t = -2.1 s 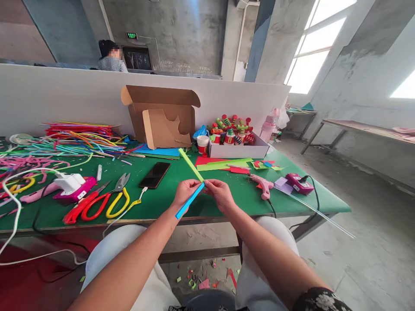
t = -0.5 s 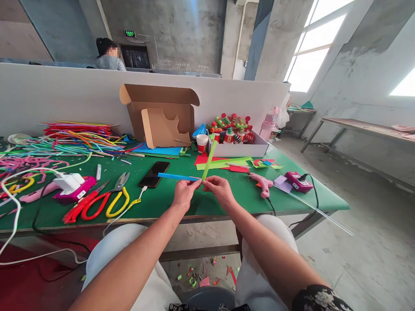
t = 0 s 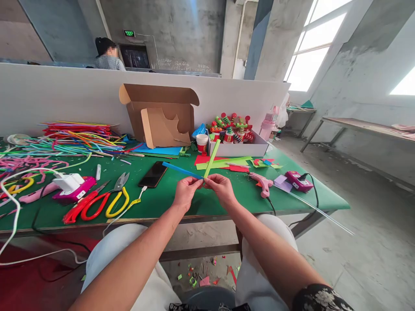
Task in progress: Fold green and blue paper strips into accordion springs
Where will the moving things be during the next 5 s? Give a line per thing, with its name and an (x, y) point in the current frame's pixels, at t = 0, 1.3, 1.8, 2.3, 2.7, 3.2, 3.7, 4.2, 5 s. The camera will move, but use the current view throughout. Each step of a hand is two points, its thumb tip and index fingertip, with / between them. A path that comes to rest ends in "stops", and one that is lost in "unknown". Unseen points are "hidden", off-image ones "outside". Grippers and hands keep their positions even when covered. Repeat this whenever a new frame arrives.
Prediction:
joined green and blue paper strips: (204, 177) (202, 175) (204, 174) (208, 172) (204, 166) (200, 165) (201, 169) stops
left hand: (207, 178)/(203, 182) (203, 176)/(202, 179) (207, 175)/(203, 178) (210, 173)/(207, 175) (206, 167)/(204, 170) (203, 167)/(201, 169) (203, 169)/(200, 173) stops
right hand: (204, 178)/(207, 180) (246, 150)/(245, 153) (210, 167)/(205, 176) (206, 172)/(207, 173) (203, 167)/(205, 168) (200, 167)/(201, 167) (200, 169)/(202, 171) stops

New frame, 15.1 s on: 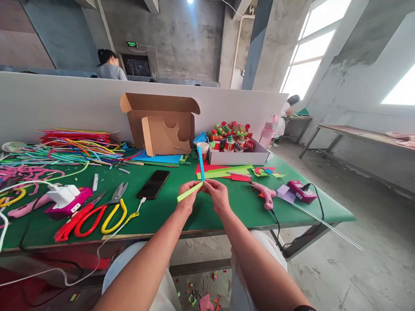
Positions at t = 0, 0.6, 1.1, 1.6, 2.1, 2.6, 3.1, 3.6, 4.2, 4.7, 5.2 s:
right hand: (203, 181)/(203, 181) (202, 182)/(203, 183) (202, 183)/(206, 185) (203, 182)/(207, 186) (203, 181)/(205, 185) (227, 170)/(228, 177) (203, 182)/(206, 185) stops

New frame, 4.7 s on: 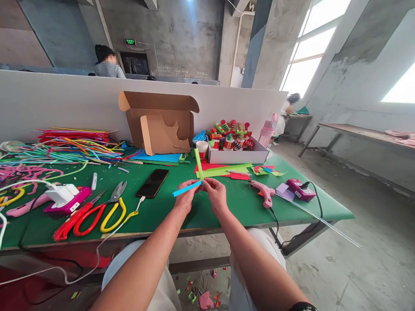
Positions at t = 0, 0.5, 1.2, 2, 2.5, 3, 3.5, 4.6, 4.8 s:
right hand: (202, 180)/(203, 181) (203, 180)/(204, 181) (204, 179)/(208, 183) (202, 180)/(204, 182) (211, 176)/(215, 180) (202, 180)/(204, 181) (202, 179)/(203, 182) (201, 181)/(205, 183) (202, 181)/(206, 183)

